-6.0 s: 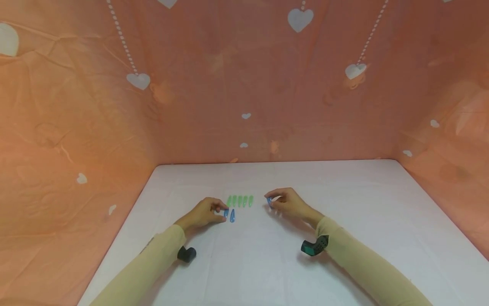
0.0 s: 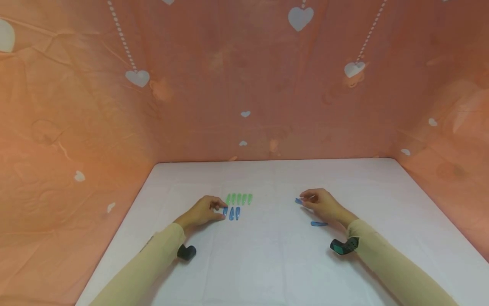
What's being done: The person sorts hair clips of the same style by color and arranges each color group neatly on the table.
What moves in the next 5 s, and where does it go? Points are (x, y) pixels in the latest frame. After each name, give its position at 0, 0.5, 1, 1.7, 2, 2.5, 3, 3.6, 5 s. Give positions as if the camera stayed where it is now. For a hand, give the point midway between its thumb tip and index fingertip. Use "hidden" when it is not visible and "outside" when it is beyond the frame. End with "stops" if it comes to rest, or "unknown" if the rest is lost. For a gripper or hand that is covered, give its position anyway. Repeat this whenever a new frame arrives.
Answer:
blue hair clip: (300, 202) (301, 201) (301, 198) (298, 200) (294, 201) (287, 202) (277, 201) (262, 206) (244, 213)
right hand: (299, 201) (297, 202) (298, 197) (295, 199) (290, 199) (282, 201) (273, 200) (258, 204) (240, 213)

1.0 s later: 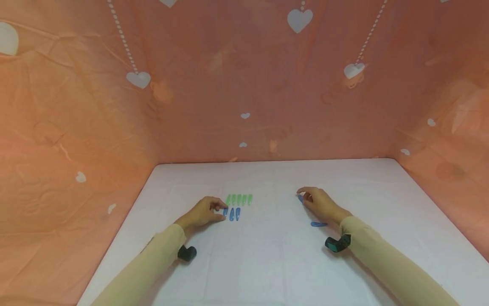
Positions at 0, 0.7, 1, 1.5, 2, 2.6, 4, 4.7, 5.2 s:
blue hair clip: (301, 199) (298, 201) (295, 202) (287, 202) (278, 202) (262, 207) (244, 213) stops
right hand: (298, 197) (295, 199) (291, 200) (282, 201) (273, 201) (258, 204) (241, 214) stops

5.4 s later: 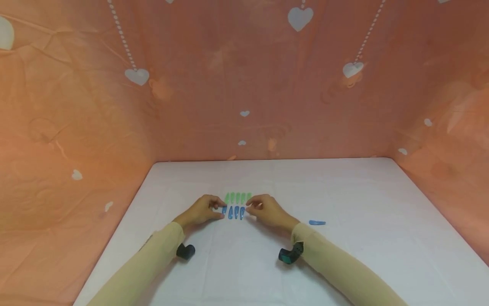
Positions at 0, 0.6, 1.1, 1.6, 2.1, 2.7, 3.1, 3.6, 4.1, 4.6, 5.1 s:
blue hair clip: (317, 223) (317, 223) (317, 223) (317, 223) (317, 223) (317, 223) (317, 223) (315, 220) (314, 217) (314, 215) (305, 212)
right hand: (243, 208) (257, 207) (268, 209) (281, 210) (293, 210) (307, 211) (310, 217) (311, 222) (312, 218) (310, 215) (302, 212)

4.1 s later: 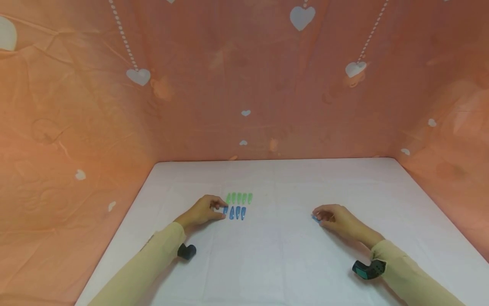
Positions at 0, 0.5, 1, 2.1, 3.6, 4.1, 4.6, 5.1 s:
blue hair clip: (316, 218) (316, 217) (307, 214) (277, 209) (250, 212) stops
right hand: (314, 219) (312, 216) (303, 213) (273, 209) (247, 210) stops

